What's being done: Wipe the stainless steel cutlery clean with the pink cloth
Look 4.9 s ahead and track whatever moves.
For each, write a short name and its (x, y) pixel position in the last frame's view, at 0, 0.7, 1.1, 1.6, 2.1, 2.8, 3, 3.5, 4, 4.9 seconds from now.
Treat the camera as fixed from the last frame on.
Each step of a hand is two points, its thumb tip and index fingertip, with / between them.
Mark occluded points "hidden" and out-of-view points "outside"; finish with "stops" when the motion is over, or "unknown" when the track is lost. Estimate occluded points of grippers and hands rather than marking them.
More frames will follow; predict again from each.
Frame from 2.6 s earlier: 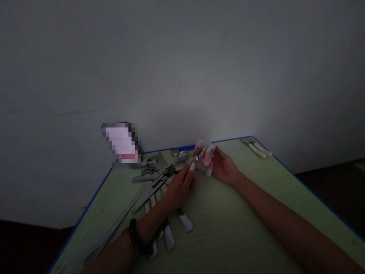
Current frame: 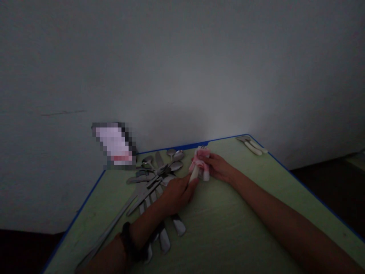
right hand: (199, 157)/(196, 156) (202, 151)/(199, 152) (199, 156)/(196, 157) (203, 150)/(197, 155) stops

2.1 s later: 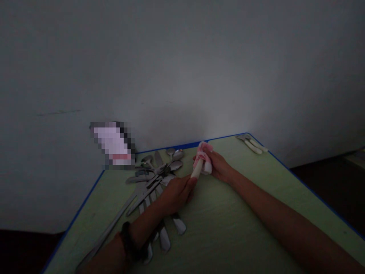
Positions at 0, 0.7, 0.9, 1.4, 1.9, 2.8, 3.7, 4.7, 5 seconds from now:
left hand: (196, 179)/(191, 196) (198, 183)/(195, 191) (197, 184)/(194, 192) (198, 184)/(195, 192) (194, 178)/(193, 190) (197, 181)/(195, 192) (197, 181)/(195, 192) (195, 178)/(194, 191) (193, 176)/(195, 183)

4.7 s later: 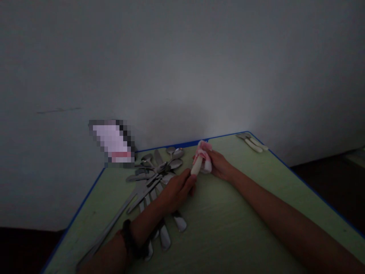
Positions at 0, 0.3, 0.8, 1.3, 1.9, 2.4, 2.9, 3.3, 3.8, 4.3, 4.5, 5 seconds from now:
white-handled fork: (198, 164) (196, 163) (196, 163) (196, 165) (195, 165) (194, 164) (195, 166) (197, 169) (198, 172) stops
left hand: (195, 177)/(194, 189) (193, 174)/(195, 182) (193, 175)/(194, 182) (194, 177)/(193, 189) (194, 175)/(193, 187) (194, 175)/(193, 184) (194, 176)/(193, 188) (197, 181)/(194, 191) (201, 185)/(195, 192) stops
right hand: (204, 146)/(198, 153) (203, 147)/(199, 153) (202, 148)/(199, 153) (202, 148)/(198, 153) (202, 150)/(198, 152) (202, 150)/(197, 153) (201, 151)/(198, 152) (201, 153)/(197, 154) (200, 157)/(198, 154) (199, 154)/(196, 154) (199, 154)/(196, 154) (200, 151)/(196, 154)

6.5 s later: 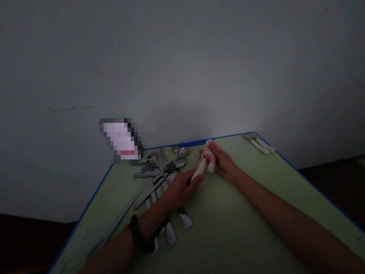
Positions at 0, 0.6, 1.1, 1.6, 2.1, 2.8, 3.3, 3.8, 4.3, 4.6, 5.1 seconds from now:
pink and white striped cloth: (209, 155) (213, 153) (205, 158) (204, 173) (211, 176) (221, 177) (236, 165) (236, 165) (236, 165) (236, 165) (219, 172)
white-handled fork: (201, 166) (209, 167) (204, 158) (190, 160) (194, 172) (192, 162) (226, 147) (244, 143) (248, 141) (250, 141) (255, 147)
left hand: (200, 177)/(196, 188) (207, 185)/(202, 186) (203, 177)/(200, 182) unknown
right hand: (211, 145)/(206, 148) (216, 143)/(211, 146) (206, 150)/(201, 153) (196, 171)/(196, 174) (204, 180)/(205, 182) (221, 180)/(213, 166) (233, 152)/(224, 151) (249, 154)/(244, 146) (254, 149)/(249, 144) (253, 148)/(251, 142) (223, 178)/(220, 167)

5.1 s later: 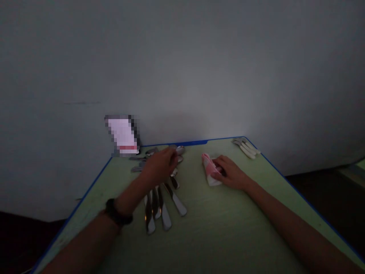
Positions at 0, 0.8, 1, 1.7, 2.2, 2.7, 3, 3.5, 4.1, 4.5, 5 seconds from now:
pink and white striped cloth: (210, 169) (209, 158) (209, 157) (211, 154) (204, 154) (199, 151) stops
left hand: (177, 161)/(175, 161) (155, 179)/(155, 175) (157, 179)/(156, 176) (158, 182)/(157, 178) (153, 172)/(155, 168) (154, 171)/(154, 168) (158, 176)/(156, 174) (160, 179)/(159, 178) (161, 168)/(160, 170) (160, 169)/(163, 169) (162, 168)/(164, 170)
right hand: (214, 175)/(212, 166) (214, 163)/(212, 161) (215, 161)/(213, 158) (216, 158)/(213, 157) (210, 159)/(208, 155) (204, 156)/(202, 152) (204, 156)/(203, 152) (204, 156)/(203, 152) (205, 154)/(203, 154) stops

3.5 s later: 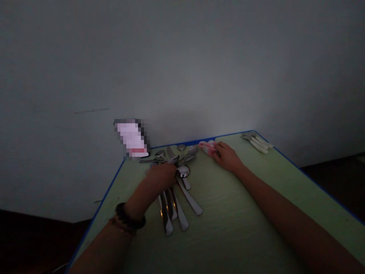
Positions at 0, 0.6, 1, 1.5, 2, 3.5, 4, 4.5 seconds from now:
pink and white striped cloth: (208, 148) (209, 149) (210, 147) (209, 148) (209, 149) (212, 148) (215, 150) (210, 158)
left hand: (172, 179)/(171, 178) (172, 168)/(171, 170) (171, 169)/(174, 169) (173, 167)/(175, 170) (171, 171)/(177, 171) (195, 156)/(196, 159) (196, 157)/(197, 162) (198, 157)/(197, 162)
right hand: (214, 153)/(212, 149) (215, 151)/(213, 152) (216, 150)/(217, 152) (215, 150)/(215, 152) (215, 151)/(214, 152) (217, 149)/(215, 148) (218, 141)/(215, 145) (212, 146)/(209, 147)

